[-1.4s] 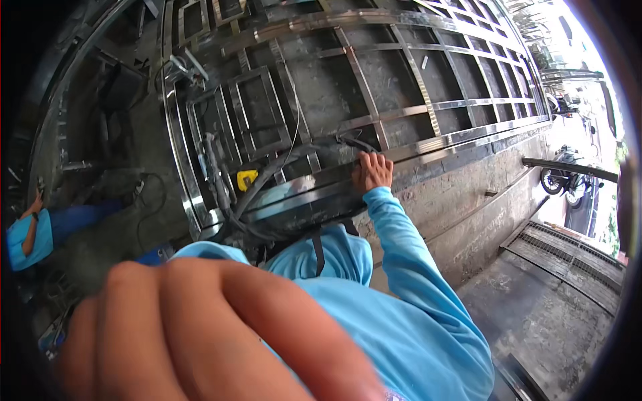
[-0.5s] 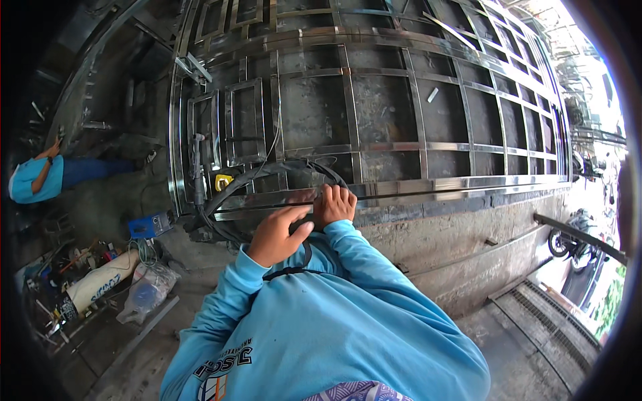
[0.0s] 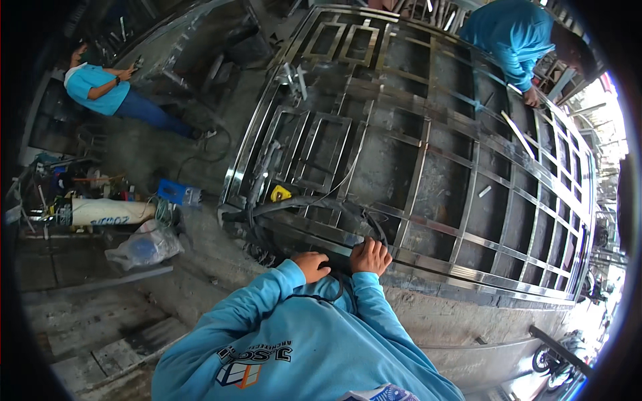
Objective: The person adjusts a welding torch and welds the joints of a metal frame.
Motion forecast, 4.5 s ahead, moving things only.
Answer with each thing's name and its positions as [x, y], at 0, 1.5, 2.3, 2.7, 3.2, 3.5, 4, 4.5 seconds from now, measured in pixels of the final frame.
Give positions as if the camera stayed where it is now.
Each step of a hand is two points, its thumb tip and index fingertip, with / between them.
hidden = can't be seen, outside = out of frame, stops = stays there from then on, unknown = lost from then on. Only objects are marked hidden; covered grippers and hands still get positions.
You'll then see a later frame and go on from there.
left hand: [327, 272]/[324, 260] [306, 254]/[304, 246] [277, 253]/[272, 254] [238, 218]/[235, 220] [232, 219]/[229, 220] [217, 191]/[215, 194] [245, 230]/[243, 229] [251, 259]/[249, 255]
right hand: [361, 246]/[367, 239] [355, 244]/[361, 239] [369, 242]/[377, 239] [373, 234]/[381, 234] [377, 233]/[387, 233] [377, 231]/[389, 232] [379, 240]/[384, 243] [368, 235]/[374, 237]

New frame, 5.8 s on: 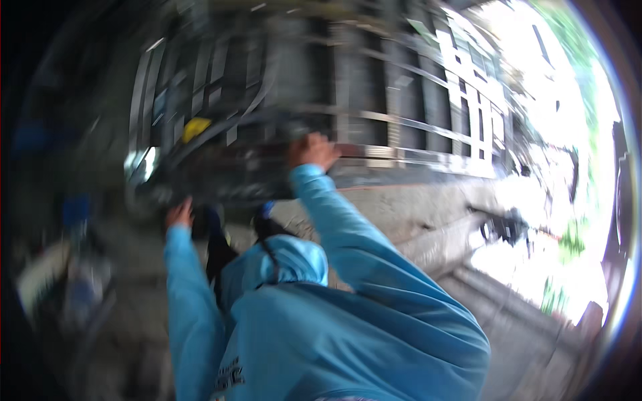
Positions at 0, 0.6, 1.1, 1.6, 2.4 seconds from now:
left hand: [187, 197]/[190, 202] [207, 195]/[201, 195] [203, 189]/[199, 198] unknown
right hand: [302, 142]/[311, 140] [309, 146]/[323, 148] [310, 137]/[315, 137] stops

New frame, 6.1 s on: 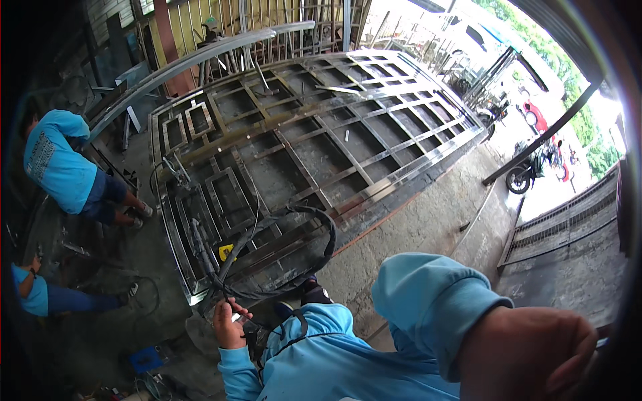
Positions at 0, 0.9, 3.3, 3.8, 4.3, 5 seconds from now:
left hand: [224, 304]/[231, 301] [262, 317]/[271, 318] unknown

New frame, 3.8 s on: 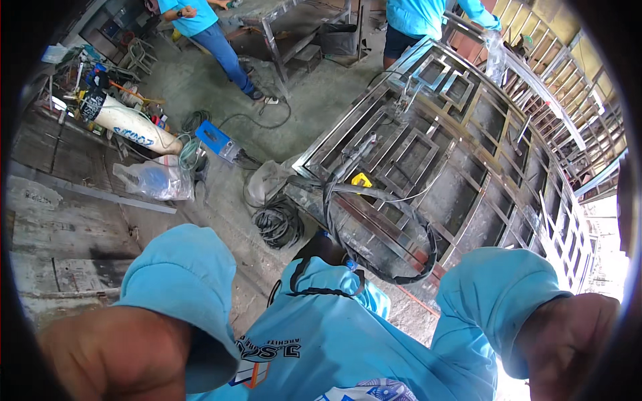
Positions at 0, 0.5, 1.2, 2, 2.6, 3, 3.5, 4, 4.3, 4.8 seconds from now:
black welding torch with hose: [359, 152] [359, 152] [359, 152] [359, 152] [359, 148] [366, 164] [371, 162] [370, 159] [372, 159] [374, 163]
thin tungsten electrode: hidden hidden [183, 30] [380, 168] [394, 149] [379, 134] [382, 141] [387, 149] [389, 152] hidden

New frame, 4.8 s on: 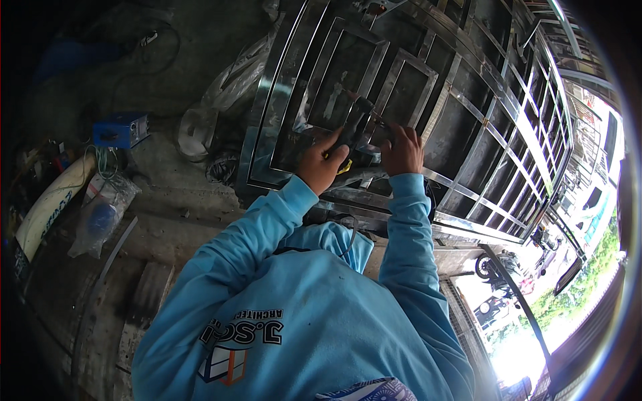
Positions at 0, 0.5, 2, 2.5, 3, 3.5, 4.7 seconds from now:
black welding torch with hose: [353, 124] [364, 134] [370, 160] [369, 156] stops
left hand: [346, 149]/[343, 131] [355, 160]/[352, 143] [358, 175]/[360, 165] [357, 170]/[361, 162] stops
right hand: [389, 138]/[392, 127] [410, 154]/[413, 141] [400, 165]/[408, 165] [399, 158]/[406, 159] [400, 155]/[406, 163] [398, 153]/[408, 155] [402, 158]/[412, 164]

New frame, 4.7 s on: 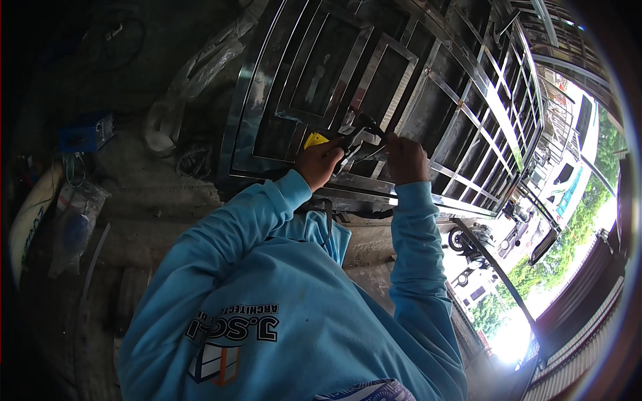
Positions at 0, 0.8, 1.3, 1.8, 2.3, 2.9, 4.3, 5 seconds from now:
black welding torch with hose: [353, 135] [352, 135] [353, 136] [353, 136] [353, 137] [354, 136] [492, 143] [500, 131]
long thin filler wire: hidden hidden hidden hidden hidden hidden [431, 128] [426, 85]
left hand: [341, 151]/[345, 142] [340, 151]/[343, 143] [342, 152]/[345, 146] [341, 151]/[347, 141] [342, 152]/[346, 145] [344, 154]/[343, 145] [484, 154]/[483, 145] [411, 110]/[418, 98]
right hand: [384, 140]/[394, 145] [389, 134]/[392, 145] [390, 134]/[395, 142] [388, 137]/[397, 142] [385, 135]/[391, 138] [384, 140]/[390, 144] [479, 169]/[487, 156] [501, 130]/[506, 122]

